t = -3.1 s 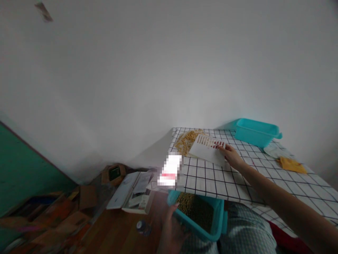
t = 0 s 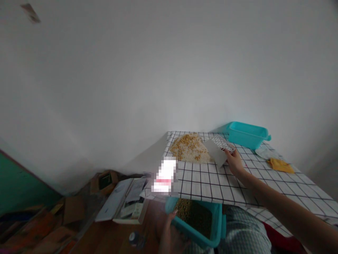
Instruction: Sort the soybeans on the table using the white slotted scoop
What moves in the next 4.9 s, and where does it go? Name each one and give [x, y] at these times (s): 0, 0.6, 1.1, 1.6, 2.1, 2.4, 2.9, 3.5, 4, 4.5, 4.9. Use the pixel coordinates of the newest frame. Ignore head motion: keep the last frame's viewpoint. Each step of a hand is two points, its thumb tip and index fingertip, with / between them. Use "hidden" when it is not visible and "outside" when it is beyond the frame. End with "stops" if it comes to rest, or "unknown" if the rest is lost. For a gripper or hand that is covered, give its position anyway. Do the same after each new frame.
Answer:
white slotted scoop: [218, 151] [211, 148] [214, 151] [212, 155] [214, 155] [215, 156] [217, 158] [219, 162] [225, 167] [220, 181] [218, 197]
right hand: [225, 149]/[226, 143] [220, 147]/[222, 141] [224, 149]/[223, 145] [221, 152]/[218, 148] [224, 151]/[221, 146] [226, 154]/[222, 149] [229, 158]/[224, 153] [231, 161]/[226, 155] [240, 168]/[235, 161] [234, 185]/[227, 175] [236, 201]/[225, 188]

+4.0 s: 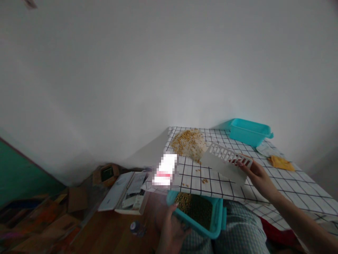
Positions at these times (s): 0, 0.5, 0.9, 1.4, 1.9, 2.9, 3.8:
white slotted scoop: [226, 163] [220, 176] [218, 191] [211, 192] [226, 159] [222, 162] [217, 164]
right hand: [240, 164]/[235, 157] [234, 180]/[227, 171] [235, 196]/[224, 184] [228, 193]/[217, 186] [237, 161]/[233, 155] [234, 161]/[230, 158] [230, 161]/[225, 159]

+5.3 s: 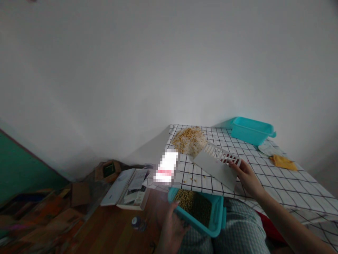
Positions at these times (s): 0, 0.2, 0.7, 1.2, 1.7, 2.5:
white slotted scoop: [218, 164] [216, 166] [209, 168] [204, 176] [220, 156] [214, 164]
right hand: [231, 162]/[226, 160] [229, 162]/[225, 160] [223, 163]/[218, 160] [217, 169]/[211, 169] [232, 155]/[229, 152] [228, 160]/[222, 158]

